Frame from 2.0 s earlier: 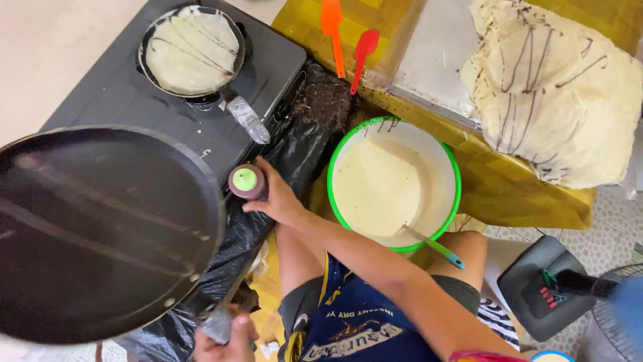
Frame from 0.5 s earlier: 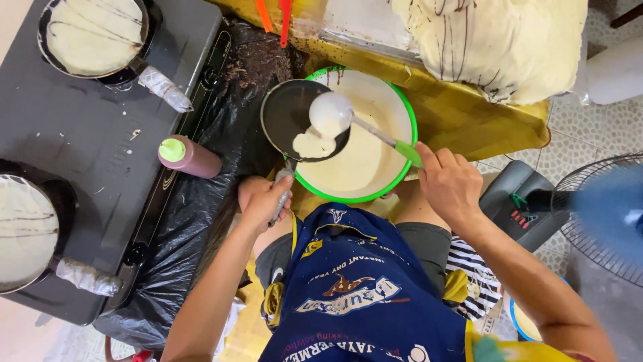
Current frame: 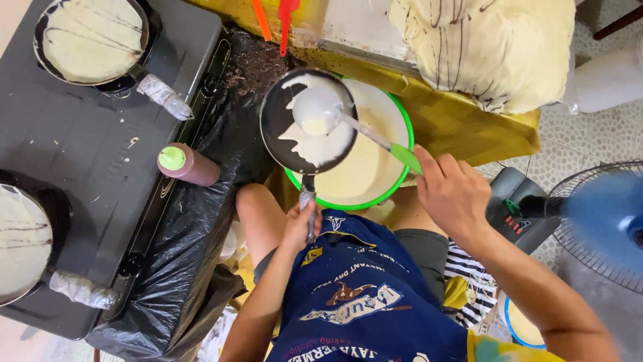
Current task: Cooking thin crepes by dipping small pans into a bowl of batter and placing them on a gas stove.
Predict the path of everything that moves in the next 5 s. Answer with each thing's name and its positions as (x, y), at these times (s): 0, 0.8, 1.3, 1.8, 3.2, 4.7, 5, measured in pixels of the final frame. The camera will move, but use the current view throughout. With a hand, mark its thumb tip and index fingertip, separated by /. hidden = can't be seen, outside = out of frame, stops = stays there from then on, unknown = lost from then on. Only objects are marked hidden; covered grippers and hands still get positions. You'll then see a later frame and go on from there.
small black pan with wrapped handle: (307, 121) (359, 153) (368, 146) (341, 142) (253, 50) (89, 42) (89, 42)
small black pan with wrapped handle: (91, 38) (91, 38) (91, 38) (91, 38) outside outside (259, 40)
ladle with green handle: (362, 129) (384, 144) (409, 140) (386, 183) (394, 198) stops
thin crepe with chocolate lines: (91, 38) (91, 38) (91, 38) (91, 38) outside (447, 36) (447, 36)
thin crepe with chocolate lines: hidden (356, 157) (365, 149) hidden (260, 41) (89, 42) (89, 42)
left hand: (313, 200)/(318, 210) (331, 202)/(320, 216) (332, 209)/(327, 222) (296, 201)/(282, 207) (253, 139)/(270, 167) (312, 178)/(322, 183) (338, 174)/(312, 147)
right hand: (425, 171)/(418, 152) (423, 185)/(424, 167) (446, 187)/(450, 168) (413, 208)/(405, 187) (156, 25)/(144, 42) (491, 33)/outside (331, 141)/(320, 167)

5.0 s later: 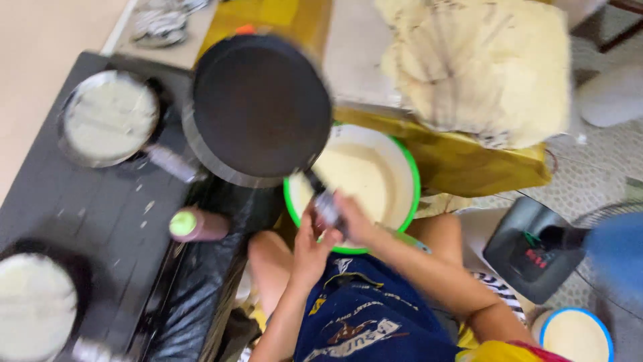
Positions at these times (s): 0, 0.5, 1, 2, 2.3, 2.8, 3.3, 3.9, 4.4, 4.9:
small black pan with wrapped handle: (259, 109) (80, 306) (322, 224) (61, 288) (144, 255) (314, 201) (331, 195) (313, 185) (337, 170) (361, 204)
ladle with green handle: (410, 241) (410, 241) (410, 241) (410, 241) (410, 241) (389, 216) (399, 207) (374, 170) (370, 202) (387, 190)
chocolate squeeze bottle with green cap: (199, 225) (197, 224) (353, 231) (223, 214) (216, 217) (204, 221) stops
left hand: (341, 230)/(315, 202) (197, 359)/(201, 361) (325, 292)/(324, 298) (209, 344)/(208, 344) (234, 341)/(239, 344) (309, 263)/(296, 274) (312, 240)/(306, 253) (296, 240)/(305, 259) (337, 240)/(339, 254) (341, 252)/(328, 265)
right hand: (332, 197)/(323, 223) (190, 252)/(197, 205) (362, 253)/(357, 213) (222, 241)/(223, 197) (222, 242)/(215, 219) (417, 220)/(416, 228) (451, 235)/(445, 216) (431, 205)/(419, 187) (432, 236)/(418, 219) (432, 231)/(431, 208)

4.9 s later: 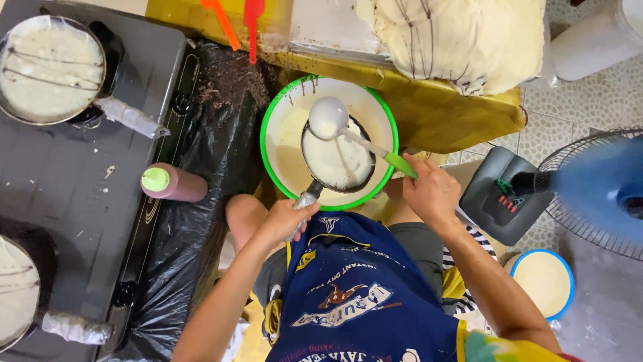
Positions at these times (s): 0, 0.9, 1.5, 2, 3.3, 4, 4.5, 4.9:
small black pan with wrapped handle: (338, 153) (340, 143) (320, 149) (324, 149) (8, 258) outside stops
small black pan with wrapped handle: (16, 294) (16, 294) (16, 294) (16, 294) outside outside outside outside
ladle with green handle: (364, 143) (395, 125) (400, 140) (362, 186) hidden (382, 192) stops
thin crepe with chocolate lines: (16, 294) (16, 294) (16, 294) (16, 294) (14, 157) outside (415, 26) (415, 26)
left hand: (320, 205)/(307, 220) (318, 215)/(314, 229) (305, 215)/(288, 222) (270, 211)/(273, 214) (79, 296)/(104, 295) unknown
right hand: (409, 179)/(407, 157) (440, 173)/(436, 149) (434, 175)/(436, 156) (390, 193)/(386, 196) (180, 216)/(158, 226) (433, 99)/(441, 88) (460, 49)/(468, 12) (355, 78)/(358, 78)

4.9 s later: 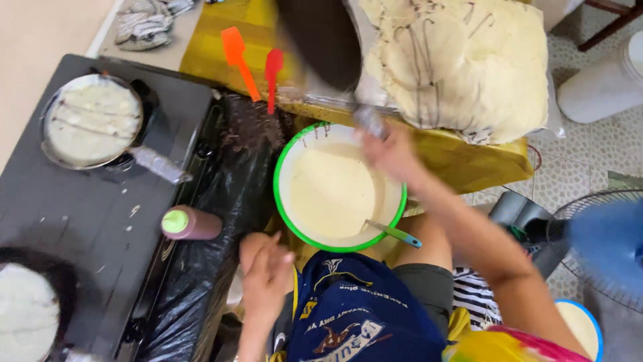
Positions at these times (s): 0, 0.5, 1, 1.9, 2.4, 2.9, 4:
small black pan with wrapped handle: (320, 40) (77, 295) (256, 228) (268, 205) (79, 298) (300, 208) (300, 181)
ladle with green handle: (392, 231) (392, 231) (392, 231) (392, 231) (392, 231) (376, 221) (359, 177)
chocolate squeeze bottle with green cap: (192, 223) (192, 223) (316, 235) (340, 187) (255, 213) (187, 233) (187, 233)
left hand: (287, 259)/(276, 242) (190, 354)/(190, 358) (275, 311)/(273, 330) (277, 296)/(276, 315) outside/(209, 361) (297, 274)/(287, 292) (288, 237)/(292, 255)
right hand: (363, 132)/(366, 130) (204, 251)/(213, 204) (302, 258)/(304, 216) (313, 197)/(335, 156) (211, 257)/(205, 210) (403, 228)/(405, 233) (417, 208)/(408, 189)

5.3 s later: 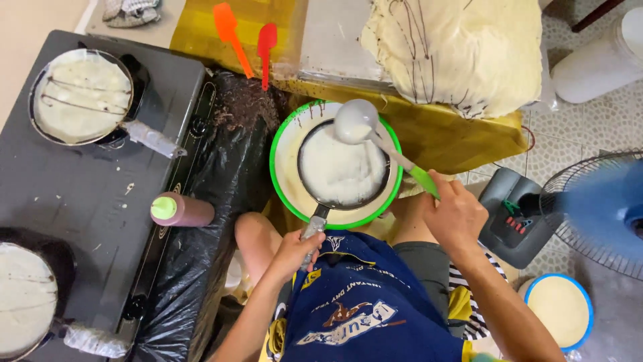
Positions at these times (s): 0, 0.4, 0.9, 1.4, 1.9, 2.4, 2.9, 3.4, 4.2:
small black pan with wrapped handle: (81, 97) (81, 97) (81, 97) (81, 97) (79, 99) (262, 33) (433, 28) (415, 22) (416, 26)
small black pan with wrapped handle: (344, 164) (325, 164) (327, 171) (313, 159) (297, 150) (83, 97) (82, 103) stops
ladle with green handle: (390, 150) (397, 153) (371, 204) (373, 207) (379, 208) stops
thin crepe with chocolate lines: (81, 97) (81, 97) (81, 97) (81, 97) (78, 99) (260, 33) (433, 28) hidden hidden
left hand: (325, 233)/(318, 245) (310, 230)/(303, 242) (272, 226)/(272, 234) (280, 217)/(277, 225) (291, 219)/(292, 233) (137, 129)/(157, 139) (144, 167)/(189, 145) (239, 205)/(269, 203) (271, 220)/(289, 218)
right hand: (428, 193)/(430, 170) (432, 192)/(435, 173) (393, 218)/(392, 215) (375, 179)/(377, 175) (123, 122)/(126, 139) (327, 97)/(321, 105) (437, 123)/(450, 100) (462, 84)/(461, 54) (468, 89)/(464, 51)

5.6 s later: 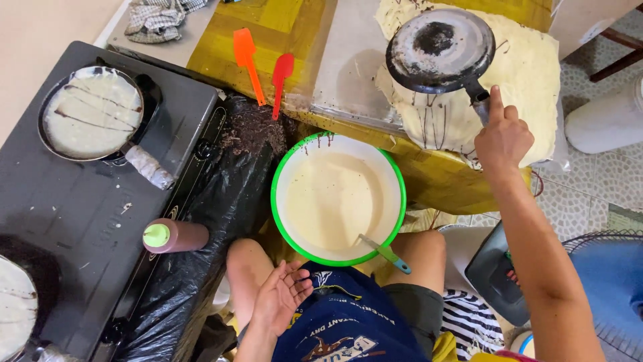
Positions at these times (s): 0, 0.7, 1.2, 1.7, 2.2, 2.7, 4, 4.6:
small black pan with wrapped handle: (440, 50) (413, 13) outside outside outside outside (272, 225) (338, 222)
chocolate squeeze bottle with green cap: (176, 236) (176, 236) hidden hidden hidden hidden (337, 225) (384, 234)
thin crepe with chocolate lines: hidden (411, 73) (437, 60) (434, 58) (436, 59) (448, 68) (405, 132) (405, 132)
left hand: (283, 262)/(299, 263) (323, 220)/(326, 216) (386, 77)/(375, 81) (401, 75)/(399, 55) (401, 71)/(396, 53) (436, 51)/(426, 37) (275, 303)/(275, 319) (322, 289)/(319, 301)
right hand: (490, 128)/(496, 87) (448, 85)/(445, 67) (397, 77)/(404, 86) (418, 71)/(423, 66) (446, 78)/(445, 60) (483, 63)/(492, 43) (315, 238)/(333, 205) (381, 255)/(396, 224)

